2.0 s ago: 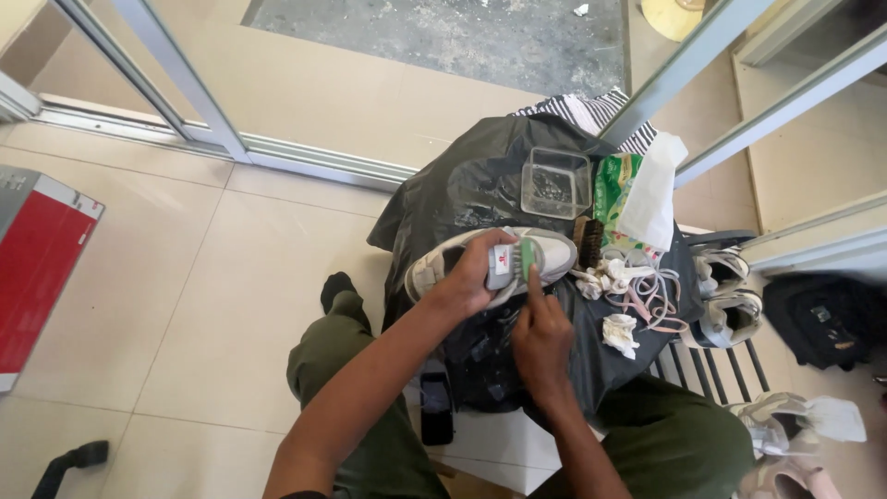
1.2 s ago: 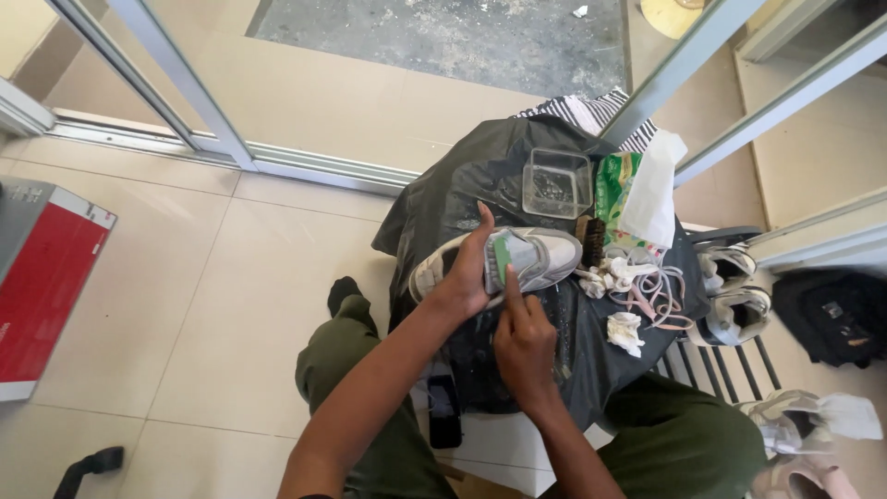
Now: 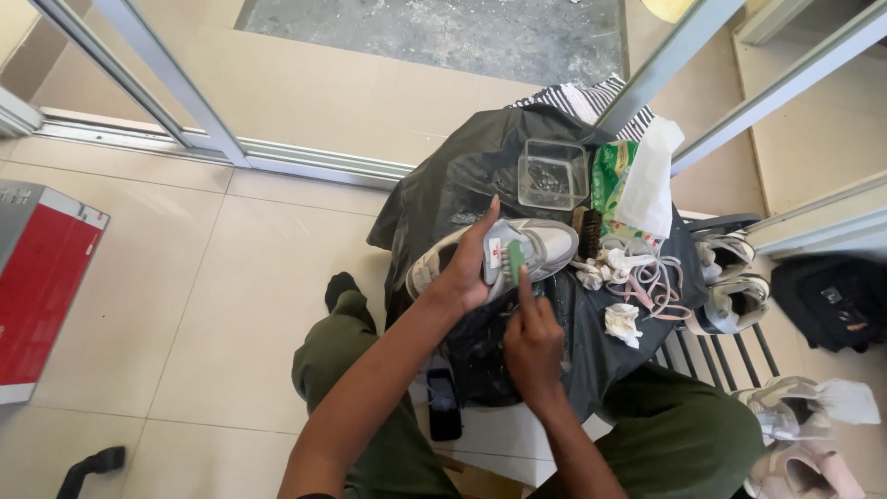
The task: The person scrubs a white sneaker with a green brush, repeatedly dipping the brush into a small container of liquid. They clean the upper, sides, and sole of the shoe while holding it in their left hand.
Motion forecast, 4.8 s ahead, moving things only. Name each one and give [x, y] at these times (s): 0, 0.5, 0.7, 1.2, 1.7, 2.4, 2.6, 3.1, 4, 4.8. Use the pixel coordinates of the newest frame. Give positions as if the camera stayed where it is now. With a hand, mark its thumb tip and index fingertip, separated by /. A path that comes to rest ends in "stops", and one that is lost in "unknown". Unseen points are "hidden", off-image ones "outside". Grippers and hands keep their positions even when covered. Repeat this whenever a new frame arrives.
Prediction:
green scrub brush: [517, 265] [555, 255] [510, 273] [518, 270] [549, 262] [517, 268] [517, 270] [508, 261] [539, 243] [550, 247]
left hand: [502, 210]/[526, 229] [506, 202]/[536, 226] [501, 201]/[531, 242] [499, 200]/[526, 242] [511, 208]/[534, 228] [505, 211]/[532, 229] [491, 211]/[528, 233] [487, 207]/[535, 233] [502, 205]/[539, 232] [492, 200]/[544, 230]
right hand: [524, 312]/[521, 274] [559, 298]/[558, 259] [516, 323]/[518, 284] [527, 319]/[526, 280] [553, 308]/[552, 267] [530, 316]/[523, 276] [523, 321]/[518, 279] [516, 312]/[510, 271] [550, 281]/[543, 243] [560, 288]/[554, 249]

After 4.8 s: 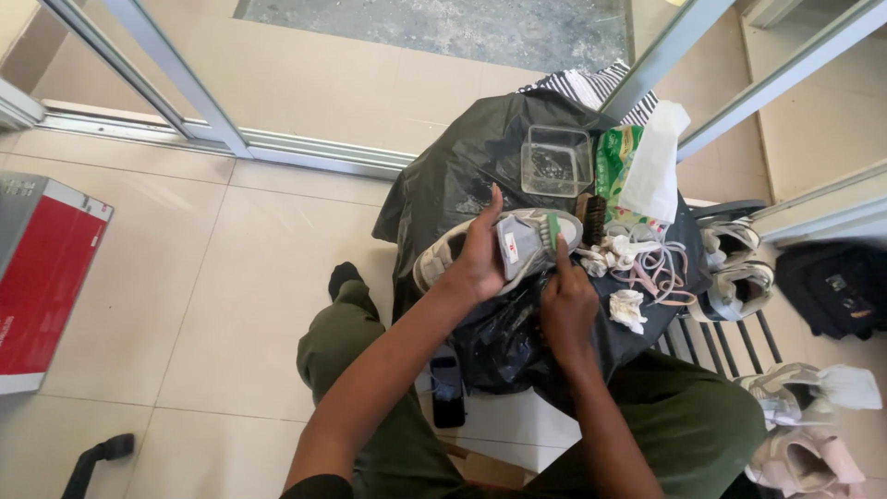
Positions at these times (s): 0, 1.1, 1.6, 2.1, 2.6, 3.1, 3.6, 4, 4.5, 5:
green scrub brush: [554, 234] [544, 253] [552, 256] [515, 266] [550, 253] [557, 248] [562, 244] [568, 237] [548, 242] [558, 245]
left hand: [497, 186]/[549, 217] [504, 187]/[547, 217] [504, 187]/[550, 218] [502, 189]/[545, 217] [503, 186]/[547, 223] [498, 181]/[554, 216] [536, 212]/[540, 229] [542, 244]/[539, 233] [507, 215]/[530, 224] [509, 215]/[524, 227]
right hand: [564, 275]/[559, 236] [551, 301]/[547, 260] [558, 301]/[557, 262] [527, 319]/[520, 278] [555, 298]/[554, 260] [561, 291]/[562, 252] [568, 286]/[566, 245] [570, 277]/[571, 238] [546, 290]/[551, 252] [562, 290]/[562, 248]

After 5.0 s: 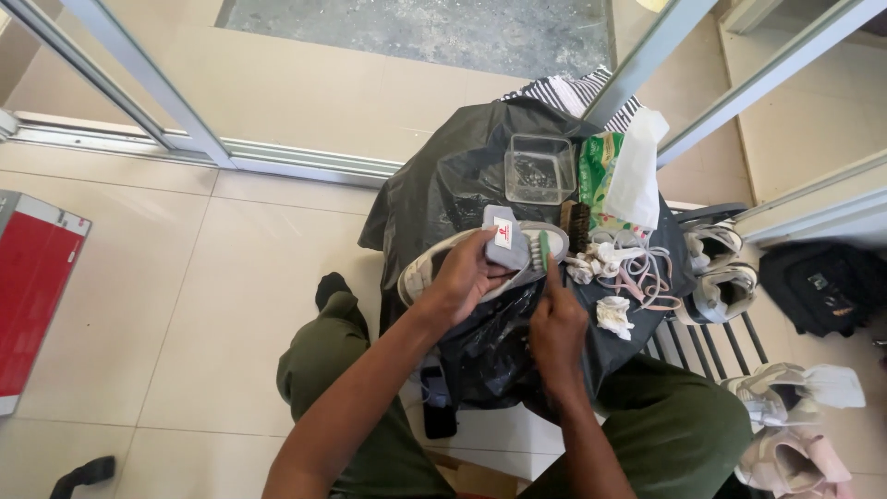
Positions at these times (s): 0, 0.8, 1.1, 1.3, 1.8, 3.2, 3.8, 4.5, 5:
green scrub brush: [543, 252] [528, 163] [530, 161] [540, 158] [565, 172] [506, 263] [535, 246] stops
left hand: [493, 224]/[509, 234] [511, 229]/[506, 238] [513, 228]/[506, 239] [514, 230]/[505, 241] [512, 219]/[509, 234] [500, 207]/[523, 236] [492, 217]/[522, 239] [495, 217]/[518, 232] [498, 209]/[532, 231]
right hand: [549, 297]/[547, 255] [536, 178]/[534, 180] [546, 175]/[544, 183] [560, 178]/[544, 166] [572, 201]/[567, 176] [514, 312]/[510, 274] [536, 292]/[536, 253] stops

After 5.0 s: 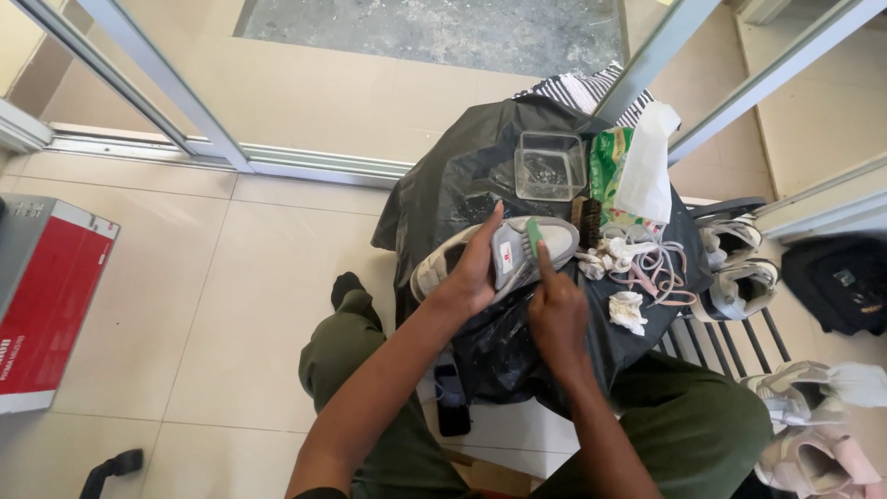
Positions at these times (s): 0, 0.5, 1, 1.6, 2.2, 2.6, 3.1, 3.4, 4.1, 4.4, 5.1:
green scrub brush: [535, 241] [519, 250] [538, 245] [516, 252] [538, 250] [540, 251] [516, 273] [538, 260] [541, 155] [534, 159] [561, 196]
left hand: [504, 203]/[538, 225] [503, 210]/[527, 229] [498, 203]/[534, 227] [489, 207]/[534, 230] [496, 197]/[544, 225] [507, 202]/[538, 225] [511, 212]/[532, 233] [515, 211]/[536, 227] [512, 299]/[490, 298] [513, 277]/[488, 287] [475, 254]/[466, 281]
right hand: [543, 285]/[536, 244] [531, 297]/[522, 258] [543, 292]/[535, 252] [532, 296]/[521, 256] [542, 297]/[538, 257] [542, 300]/[541, 259] [516, 324]/[515, 283] [535, 311]/[537, 272] [548, 166]/[541, 161] [542, 175]/[547, 180] [572, 230]/[563, 195]

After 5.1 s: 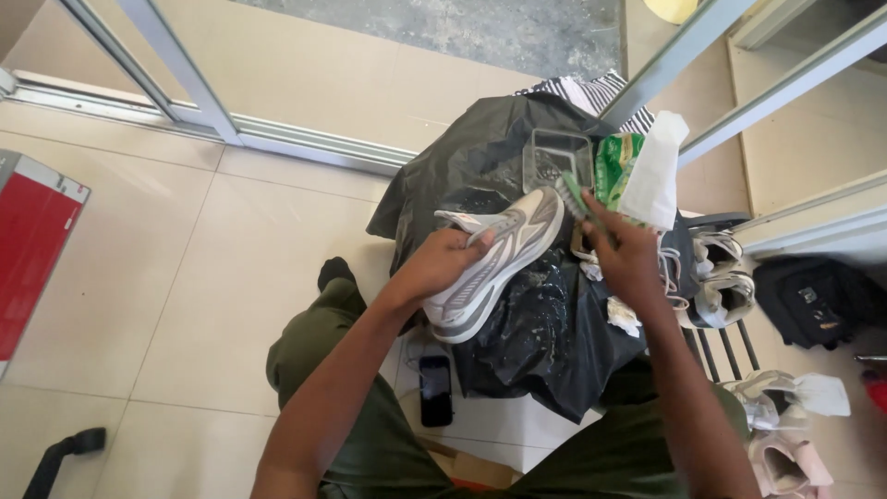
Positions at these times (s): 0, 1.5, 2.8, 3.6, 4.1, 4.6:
green scrub brush: [575, 195] [543, 233] [481, 335] [477, 356] [526, 283] [550, 253]
left hand: [485, 246]/[472, 274] [511, 236]/[507, 261] [484, 234]/[491, 249] [479, 220]/[488, 229] [484, 225]/[493, 235] [473, 222]/[476, 230]
right hand: [583, 231]/[577, 195] [547, 272]/[536, 242] [509, 355]/[489, 337] [516, 373]/[479, 358] [544, 307]/[531, 291] [560, 282]/[550, 260]

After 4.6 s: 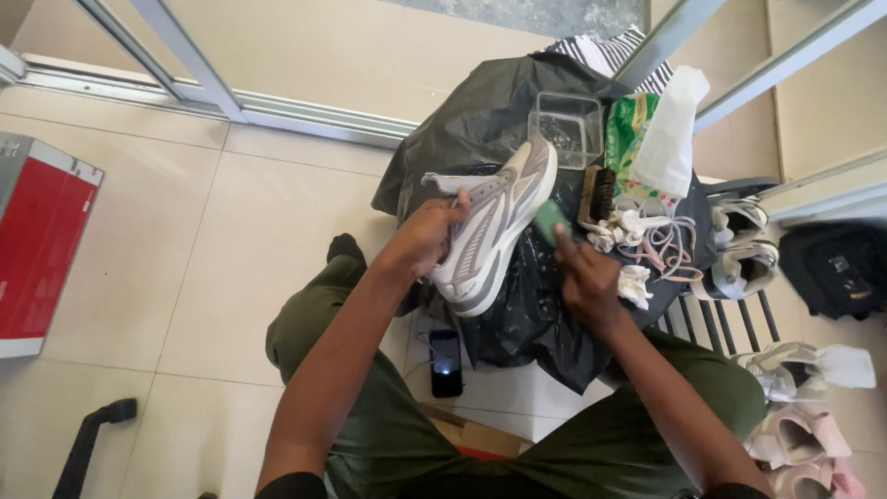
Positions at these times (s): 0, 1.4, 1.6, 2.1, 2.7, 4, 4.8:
white and gray sneaker: [495, 226] [493, 216] [490, 214] [484, 216] [489, 219] [495, 224] [521, 240]
green scrub brush: [553, 225] [526, 220] [528, 215] [495, 256] [487, 278] [532, 213] [621, 177]
left hand: [471, 194]/[477, 203] [503, 213]/[457, 189] [495, 206]/[468, 192] [480, 196]/[470, 207] [485, 199]/[474, 200] [496, 208]/[483, 214] [528, 223]/[514, 225]
right hand: [563, 255]/[552, 232] [554, 247]/[532, 226] [555, 245]/[534, 223] [527, 281]/[500, 261] [524, 296]/[497, 276] [558, 247]/[539, 221] [624, 214]/[626, 181]

